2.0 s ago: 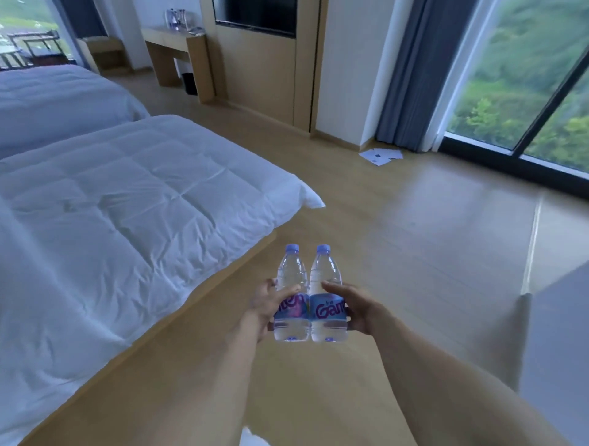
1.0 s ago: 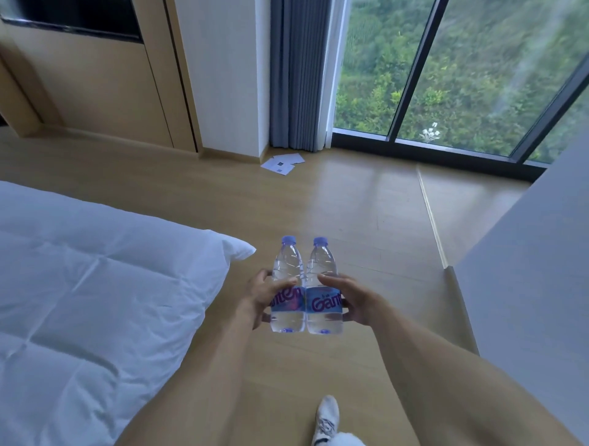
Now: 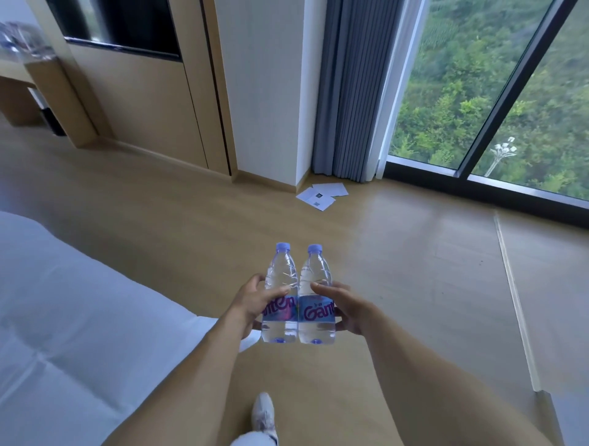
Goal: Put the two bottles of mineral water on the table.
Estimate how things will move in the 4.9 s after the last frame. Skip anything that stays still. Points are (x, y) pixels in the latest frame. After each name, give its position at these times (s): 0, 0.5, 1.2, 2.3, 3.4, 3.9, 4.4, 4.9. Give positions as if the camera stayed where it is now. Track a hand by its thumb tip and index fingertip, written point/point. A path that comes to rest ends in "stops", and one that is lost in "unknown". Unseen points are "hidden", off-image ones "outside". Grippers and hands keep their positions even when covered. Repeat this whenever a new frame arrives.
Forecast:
purple-capped Ganten water bottle: (281, 296) (262, 202) (218, 158) (100, 120) (26, 91) outside outside outside
purple-capped Ganten water bottle: (317, 297) (287, 205) (236, 153) (118, 117) (43, 91) (8, 82) outside outside
left hand: (291, 289)/(279, 282) (269, 194)/(260, 194) (222, 150)/(212, 154) (103, 114)/(96, 119) (29, 86)/(20, 89) outside outside outside
right hand: (306, 290)/(310, 293) (280, 199)/(284, 204) (230, 148)/(232, 152) (111, 113)/(115, 118) (36, 86)/(39, 93) outside/(6, 84) outside outside

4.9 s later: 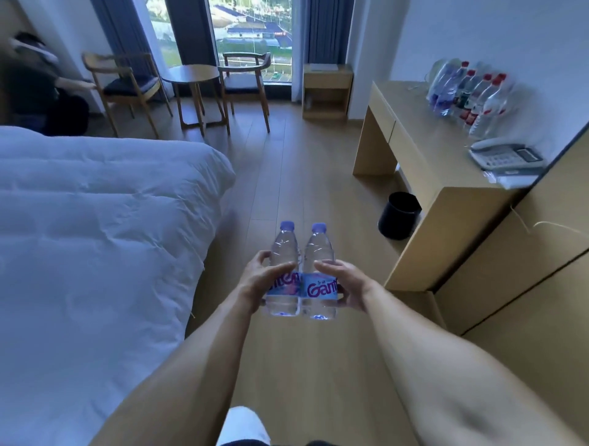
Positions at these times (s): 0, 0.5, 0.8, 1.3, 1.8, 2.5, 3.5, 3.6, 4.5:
purple-capped Ganten water bottle: (284, 271) (292, 176) (304, 140) (339, 110) (389, 83) (433, 76) (443, 72) (443, 72) (448, 73)
purple-capped Ganten water bottle: (320, 274) (316, 183) (323, 145) (355, 116) (403, 96) (443, 87) (451, 83) stops
left hand: (296, 264)/(279, 253) (302, 179)/(293, 175) (314, 144)/(308, 141) (345, 117)/(341, 112) (393, 91)/(392, 89) (432, 95)/(440, 89) (452, 86)/(461, 79) (453, 85)/(462, 80) (462, 82)/(466, 81)
right hand: (311, 266)/(315, 266) (313, 182)/(317, 187) (322, 148)/(325, 152) (353, 116)/(357, 125) (402, 100)/(407, 105) (440, 101)/(456, 99) (453, 97)/(467, 93) (455, 95)/(466, 91) (460, 95)/(471, 92)

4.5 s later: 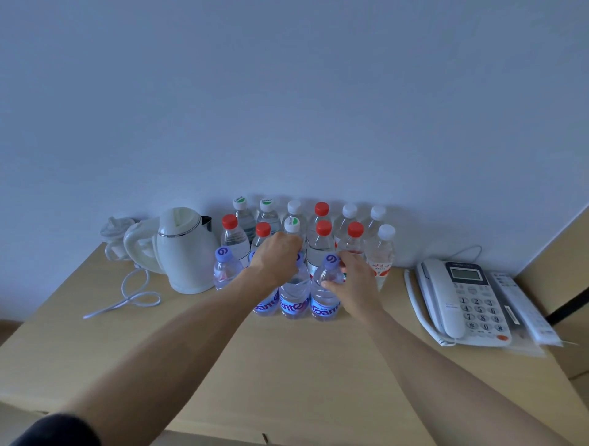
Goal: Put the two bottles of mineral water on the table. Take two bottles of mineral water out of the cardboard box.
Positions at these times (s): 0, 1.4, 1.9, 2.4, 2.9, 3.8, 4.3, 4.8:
left hand: (290, 259)/(292, 251) (322, 245)/(312, 221) (436, 265)/(426, 229) outside unknown
right hand: (324, 283)/(332, 265) (344, 271)/(356, 253) (457, 296)/(471, 279) outside unknown

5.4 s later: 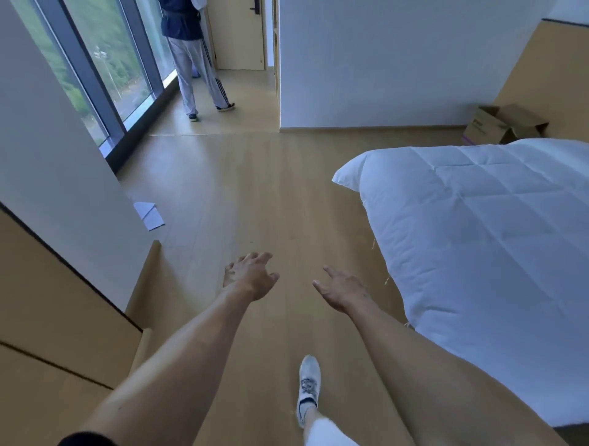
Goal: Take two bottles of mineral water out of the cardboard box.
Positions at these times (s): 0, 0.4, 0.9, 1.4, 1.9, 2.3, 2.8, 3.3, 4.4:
left hand: (278, 272)/(271, 255) (267, 191)/(262, 181) (278, 147)/(275, 141) (277, 113)/(276, 111) (276, 101)/(276, 100) (291, 84)/(290, 83) (331, 77)/(332, 77) (358, 69)/(362, 70) (429, 65)/(432, 67)
right hand: (315, 280)/(325, 267) (294, 199)/(300, 194) (297, 152)/(304, 153) (294, 116)/(301, 117) (290, 103)/(297, 102) (302, 88)/(308, 90) (337, 83)/(345, 85) (364, 74)/(372, 77) (435, 69)/(441, 72)

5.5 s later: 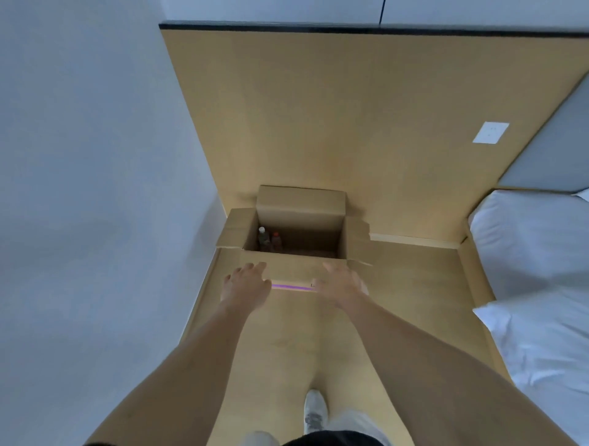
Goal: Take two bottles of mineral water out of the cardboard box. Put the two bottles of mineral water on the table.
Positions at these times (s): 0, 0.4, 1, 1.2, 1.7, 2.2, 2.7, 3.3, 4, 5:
tall white-capped water bottle: (264, 240) (264, 240) (264, 240) (264, 240) (264, 240) (264, 236) (264, 239) (284, 241) (292, 197) (323, 143)
small red-capped water bottle: (277, 242) (277, 242) (277, 242) (277, 242) (278, 242) (285, 247) (300, 253) (301, 247) (310, 207) (342, 158)
left hand: (265, 279)/(265, 263) (262, 223)/(262, 214) (266, 200)/(263, 195) (266, 211)/(260, 206) (267, 245)/(259, 240) (271, 240)/(259, 239) (268, 235)/(260, 241) (285, 238)/(280, 237) (295, 186)/(295, 191) (330, 144)/(328, 143)
right hand: (316, 278)/(325, 265) (299, 224)/(308, 215) (282, 199)/(292, 197) (283, 210)/(291, 208) (274, 243)/(280, 239) (280, 244)/(287, 243) (297, 251)/(301, 247) (299, 244)/(302, 239) (307, 189)/(310, 196) (338, 146)/(340, 146)

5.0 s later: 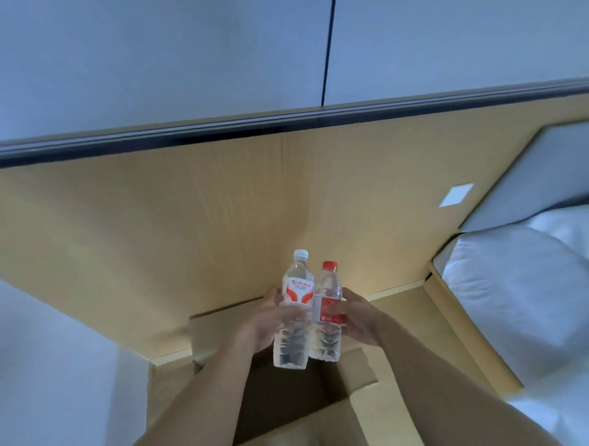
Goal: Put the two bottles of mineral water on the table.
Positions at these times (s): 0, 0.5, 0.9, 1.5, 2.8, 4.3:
tall white-capped water bottle: (295, 311) (344, 362) outside hidden hidden hidden
small red-capped water bottle: (327, 313) (387, 366) outside hidden hidden hidden
left hand: (311, 318)/(298, 295) (357, 357)/(368, 346) outside/(482, 431) unknown
right hand: (323, 314)/(320, 299) (381, 368)/(388, 343) outside unknown

